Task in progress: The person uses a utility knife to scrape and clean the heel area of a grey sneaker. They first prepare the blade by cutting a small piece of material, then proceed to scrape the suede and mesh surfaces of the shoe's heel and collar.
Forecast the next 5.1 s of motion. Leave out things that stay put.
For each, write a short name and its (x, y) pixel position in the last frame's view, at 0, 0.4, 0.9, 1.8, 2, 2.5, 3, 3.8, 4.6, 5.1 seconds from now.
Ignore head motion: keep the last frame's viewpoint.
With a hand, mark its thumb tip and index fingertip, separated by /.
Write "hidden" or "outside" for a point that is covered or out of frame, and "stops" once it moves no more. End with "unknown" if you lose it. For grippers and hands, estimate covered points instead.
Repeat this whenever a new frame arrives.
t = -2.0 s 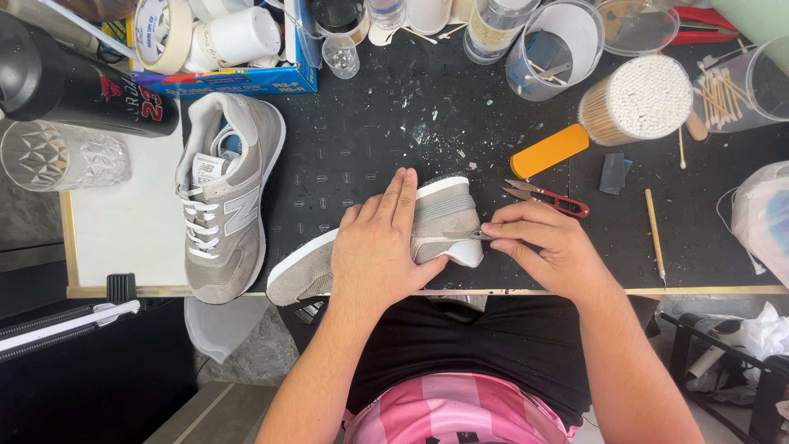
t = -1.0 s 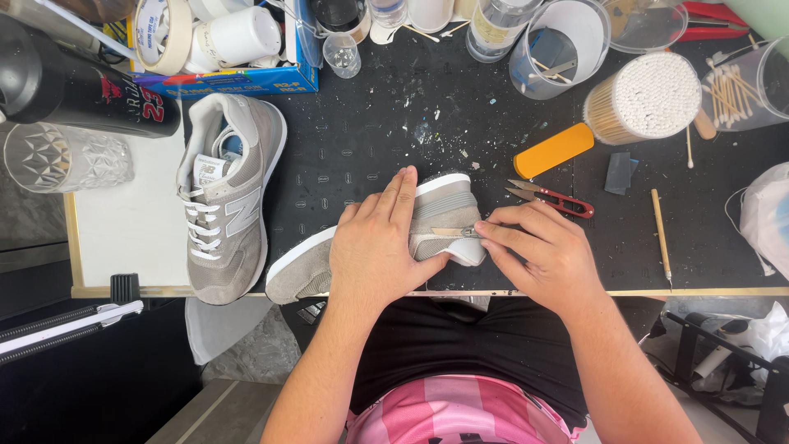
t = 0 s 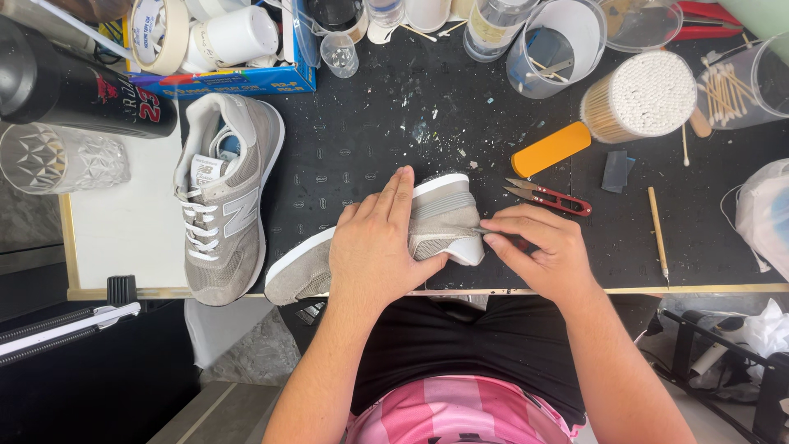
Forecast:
grey suede sneaker: (375, 243) (375, 245) (375, 243) (377, 248) (376, 247) (368, 237) stops
metal utility knife: (491, 233) (497, 219) (497, 227) (490, 228) (499, 230) (514, 212) (503, 234) (496, 229) (492, 229) (496, 235)
left hand: (442, 261)/(400, 167) (442, 260)/(402, 168) (441, 261)/(403, 168) (443, 265)/(407, 174) (445, 263)/(406, 172) (434, 239)/(415, 170) (441, 219)/(420, 185) (430, 214)/(423, 192) stops
right hand: (490, 239)/(487, 223) (493, 221)/(489, 208) (491, 230)/(488, 218) (486, 234)/(490, 220) (496, 240)/(498, 227) (512, 223)/(510, 201) (504, 245)/(504, 226) (494, 239)/(496, 223) (490, 239)/(491, 221) (494, 244)/(494, 228)

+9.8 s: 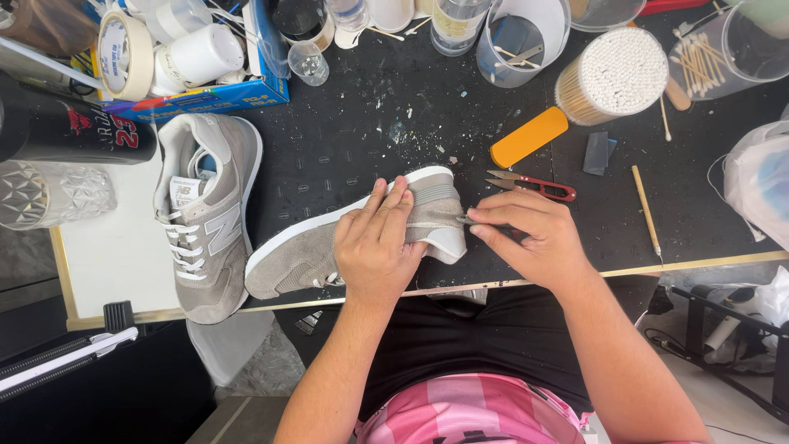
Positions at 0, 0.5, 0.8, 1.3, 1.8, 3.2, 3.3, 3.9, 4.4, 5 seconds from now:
metal utility knife: (476, 222) (477, 220) (478, 220) (480, 211) (479, 209) (479, 210) (476, 216) (477, 214) (477, 212) (477, 206)
right hand: (477, 231)/(474, 214) (475, 228)/(473, 213) (474, 229)/(472, 212) (474, 220)/(474, 203) (474, 218)/(473, 201) (472, 218)/(473, 201) (471, 224)/(471, 208) (470, 220)/(470, 205) (471, 220)/(471, 204) (472, 211)/(472, 195)

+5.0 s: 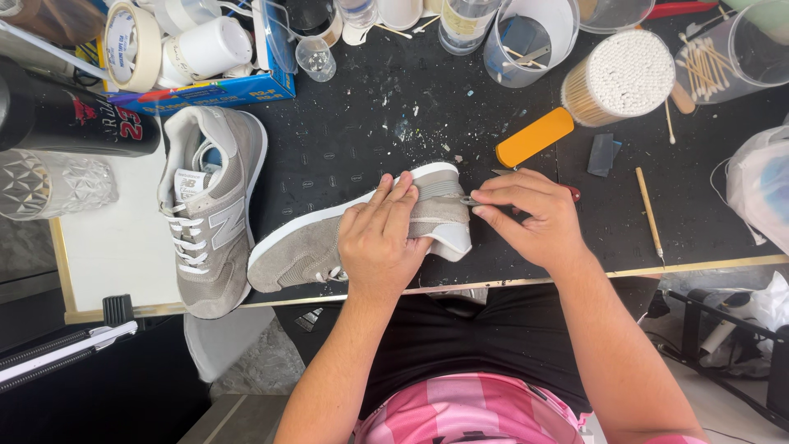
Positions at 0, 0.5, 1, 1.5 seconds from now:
metal utility knife: (482, 205) (483, 204) (483, 206) (499, 223)
right hand: (476, 209)/(477, 193) (478, 212)/(479, 196) (478, 215)/(476, 198) (473, 231)/(468, 213)

